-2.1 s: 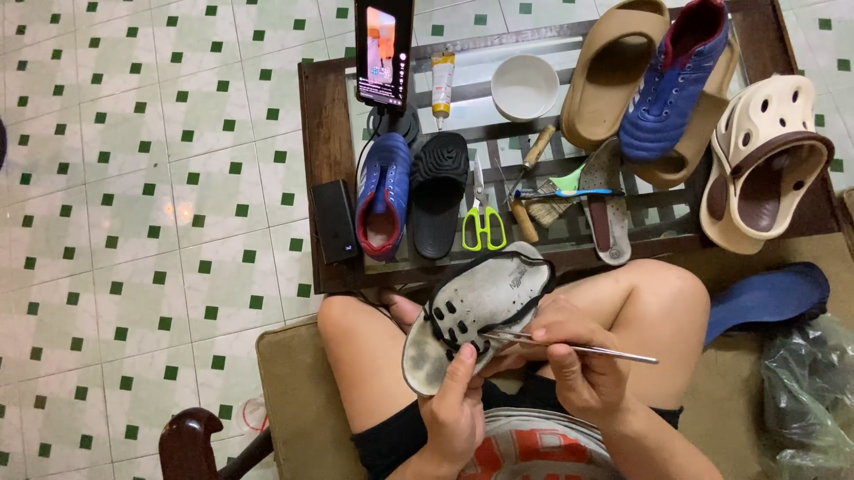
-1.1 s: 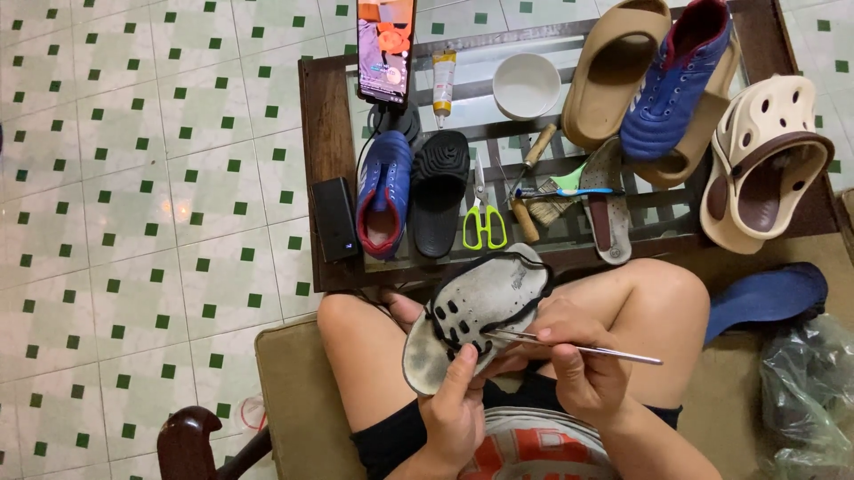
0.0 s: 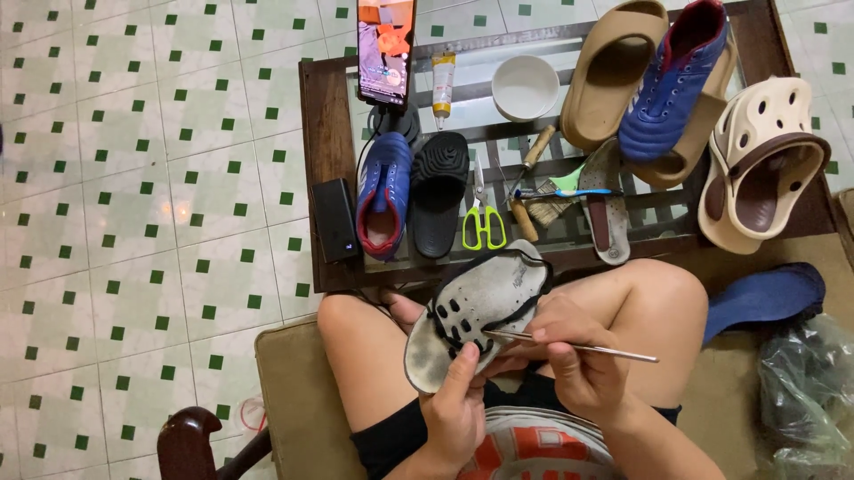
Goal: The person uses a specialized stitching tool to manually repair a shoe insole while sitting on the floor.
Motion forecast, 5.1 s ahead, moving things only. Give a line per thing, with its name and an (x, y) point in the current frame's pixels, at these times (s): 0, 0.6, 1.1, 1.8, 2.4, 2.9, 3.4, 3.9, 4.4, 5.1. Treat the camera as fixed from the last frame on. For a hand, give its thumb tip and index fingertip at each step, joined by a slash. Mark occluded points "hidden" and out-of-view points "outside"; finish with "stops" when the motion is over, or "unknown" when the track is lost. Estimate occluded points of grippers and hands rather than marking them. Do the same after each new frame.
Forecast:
left hand: (469, 351)/(469, 313) (469, 349)/(476, 311) (468, 355)/(460, 314) (466, 346)/(478, 310) (467, 347)/(481, 313) (486, 354)/(462, 307) (469, 338)/(452, 300) (470, 344)/(454, 306) (471, 347)/(454, 305) (474, 344)/(466, 302)

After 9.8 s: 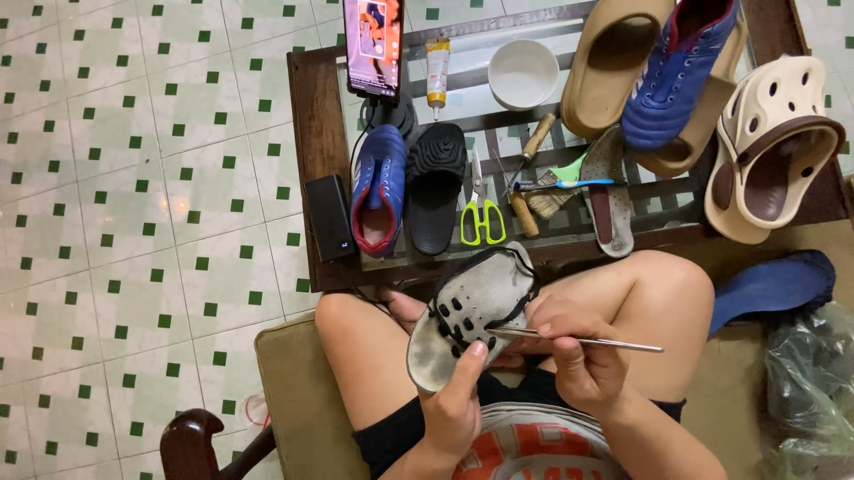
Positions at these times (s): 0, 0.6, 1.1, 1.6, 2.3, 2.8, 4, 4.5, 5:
gray insole with black laces: (472, 313) (474, 312) (473, 314) (473, 313) (472, 314) (474, 313) (475, 297) stops
left hand: (476, 352)/(460, 305) (477, 352)/(457, 305) (476, 351)/(463, 306) (476, 350)/(467, 308) (476, 351)/(468, 310) (478, 352)/(469, 312) (487, 332)/(464, 296) (478, 332)/(465, 294) (482, 337)/(473, 302)

